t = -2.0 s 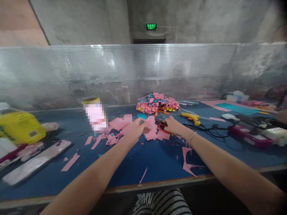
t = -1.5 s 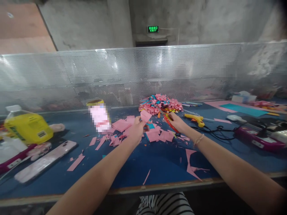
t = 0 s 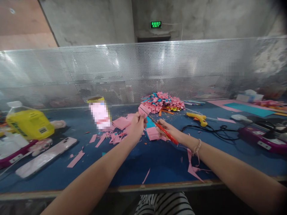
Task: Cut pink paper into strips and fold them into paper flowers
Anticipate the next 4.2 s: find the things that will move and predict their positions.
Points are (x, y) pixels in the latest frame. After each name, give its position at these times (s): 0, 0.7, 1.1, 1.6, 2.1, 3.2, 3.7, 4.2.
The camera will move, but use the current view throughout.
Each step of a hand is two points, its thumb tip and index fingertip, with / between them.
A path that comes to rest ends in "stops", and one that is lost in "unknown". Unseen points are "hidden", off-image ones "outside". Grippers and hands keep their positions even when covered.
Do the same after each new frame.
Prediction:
right hand: (155, 129)/(159, 128) (155, 129)/(157, 128) (155, 129)/(159, 129) (155, 129)/(161, 129) (156, 128)/(157, 129) (156, 129)/(154, 127) (154, 129)/(156, 129) (155, 127)/(155, 132)

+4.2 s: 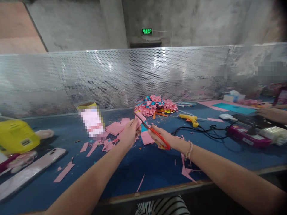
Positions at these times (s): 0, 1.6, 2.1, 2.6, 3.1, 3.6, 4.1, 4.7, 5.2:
red and yellow scissors: (155, 133) hidden hidden hidden (158, 135) (160, 136) stops
small pink paper piece: (139, 119) (141, 120) (141, 122) (143, 124) (147, 126) (148, 127) (149, 127) (148, 126) (148, 123)
left hand: (139, 119)/(138, 126) (141, 120)/(139, 126) (142, 121)/(140, 128) (143, 121)/(142, 128) (148, 128)/(146, 130) (149, 128)/(145, 128) (150, 129)/(149, 127) (149, 131)/(150, 124) (145, 126)/(141, 119)

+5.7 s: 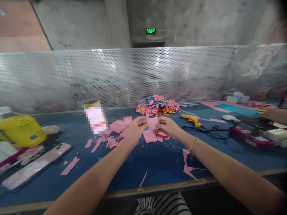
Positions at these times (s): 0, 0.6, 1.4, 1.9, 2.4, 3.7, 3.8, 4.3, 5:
small pink paper piece: (152, 123) (153, 123) (149, 124) (150, 123) (151, 126) (150, 125) (150, 126) (153, 131) (152, 132)
left hand: (149, 125)/(147, 119) (151, 126)/(149, 122) (147, 124)/(146, 123) (149, 127)/(145, 126) (154, 129)/(152, 126) (145, 127)/(149, 122) (145, 127)/(149, 124) (100, 144)/(100, 141) (55, 165)/(54, 154)

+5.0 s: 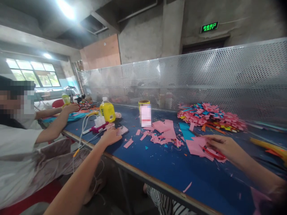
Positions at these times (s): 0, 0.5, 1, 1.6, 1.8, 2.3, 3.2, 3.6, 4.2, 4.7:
small pink paper piece: (200, 142) (200, 141) (198, 138) (195, 139) (197, 140) (200, 135) (202, 135) (203, 135) (203, 136) (205, 138)
left hand: (120, 136)/(119, 129) (120, 135)/(119, 129) (130, 131)/(132, 127) (202, 138)/(198, 140) (204, 140)/(202, 140) (202, 134)/(199, 135) (208, 138)/(201, 138) (209, 138)/(203, 138) stops
right hand: (205, 140)/(202, 138) (205, 140)/(203, 138) (204, 139)/(202, 136) (202, 142)/(200, 139) (204, 141)/(200, 138) (203, 134)/(202, 135) (203, 134)/(202, 134) (205, 134)/(204, 133) (204, 134)/(204, 135) (206, 133)/(207, 135)

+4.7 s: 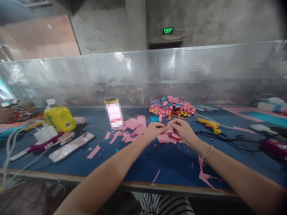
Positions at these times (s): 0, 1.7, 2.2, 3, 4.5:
right hand: (169, 123)/(170, 125) (168, 128)/(170, 130) (170, 123)/(170, 126) (176, 118)/(175, 123) (169, 124)/(170, 127)

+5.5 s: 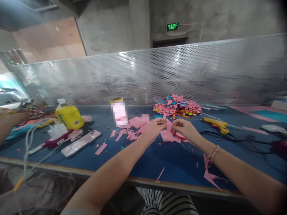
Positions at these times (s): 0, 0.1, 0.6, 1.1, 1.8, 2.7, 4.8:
red and yellow scissors: (178, 135) (178, 135) (178, 135) (178, 135) (178, 133) (184, 131) (175, 131)
small pink paper piece: (169, 125) (170, 125) (171, 129) (171, 129) (165, 121) (158, 116) (157, 112)
left hand: (169, 125)/(167, 122) (169, 125)/(168, 123) (172, 125)/(171, 126) (170, 122)/(169, 126) (167, 122)/(163, 121) (160, 115)/(159, 116) (162, 113)/(157, 114)
right hand: (172, 127)/(173, 125) (172, 127)/(173, 125) (171, 126)/(172, 126) (175, 125)/(172, 125) (177, 132)/(177, 128) (173, 124)/(178, 128) (173, 130)/(172, 136)

